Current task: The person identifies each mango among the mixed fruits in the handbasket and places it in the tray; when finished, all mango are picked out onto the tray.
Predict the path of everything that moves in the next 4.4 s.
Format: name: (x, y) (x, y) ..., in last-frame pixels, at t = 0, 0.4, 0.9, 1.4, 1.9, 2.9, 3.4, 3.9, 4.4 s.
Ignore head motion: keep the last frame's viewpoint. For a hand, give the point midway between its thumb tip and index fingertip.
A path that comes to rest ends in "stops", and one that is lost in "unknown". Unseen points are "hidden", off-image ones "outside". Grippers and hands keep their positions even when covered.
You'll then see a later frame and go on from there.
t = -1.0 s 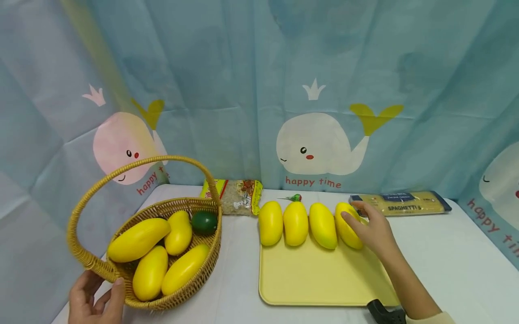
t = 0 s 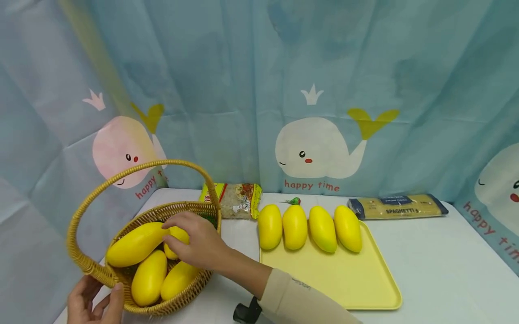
yellow mango: (136, 245) (134, 248) (135, 250) (141, 254) (148, 251) (192, 233) (227, 243) (263, 275) (273, 283)
right hand: (154, 236) (134, 235) (138, 251) (140, 255) (148, 255) (189, 237) (224, 241) (254, 264) (263, 271)

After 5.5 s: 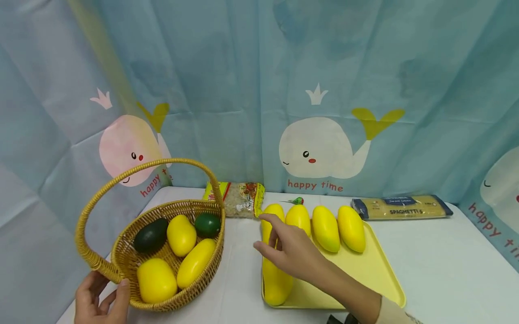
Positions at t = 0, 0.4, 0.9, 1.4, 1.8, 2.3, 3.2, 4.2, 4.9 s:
yellow mango: (182, 236) (182, 236) (177, 235) (175, 233) (180, 234) (199, 247) (279, 255) (312, 272) (307, 275)
right hand: (249, 233) (183, 234) (158, 247) (159, 243) (166, 244) (186, 257) (268, 264) (297, 280) (295, 280)

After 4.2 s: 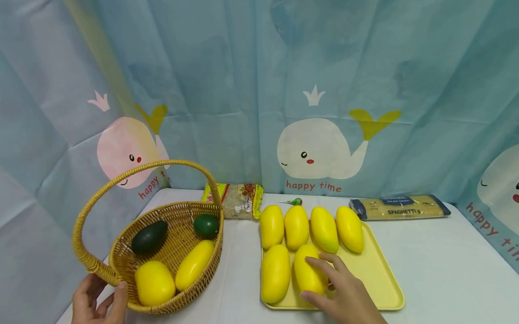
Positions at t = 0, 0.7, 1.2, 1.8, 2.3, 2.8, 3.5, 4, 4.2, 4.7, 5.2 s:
yellow mango: (311, 273) (306, 276) (305, 260) stops
yellow mango: (155, 283) (155, 283) (155, 283) (151, 280) (151, 277) (159, 262) (191, 264) (235, 263) (254, 263) (305, 262) (342, 274)
right hand: (296, 281) (293, 281) (232, 251) (140, 298) (141, 296) (147, 284) (185, 290) (230, 289) (249, 289) (299, 286) (330, 294)

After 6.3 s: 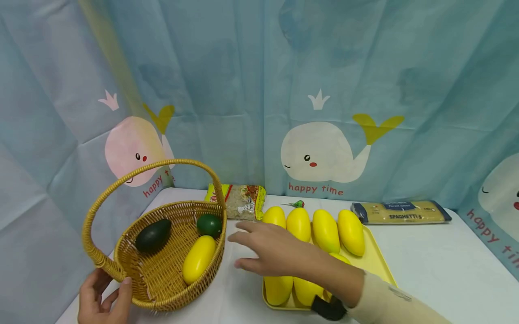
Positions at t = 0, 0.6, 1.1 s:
yellow mango: (200, 259) (191, 261) (191, 248)
right hand: (226, 258) (176, 273) (176, 259)

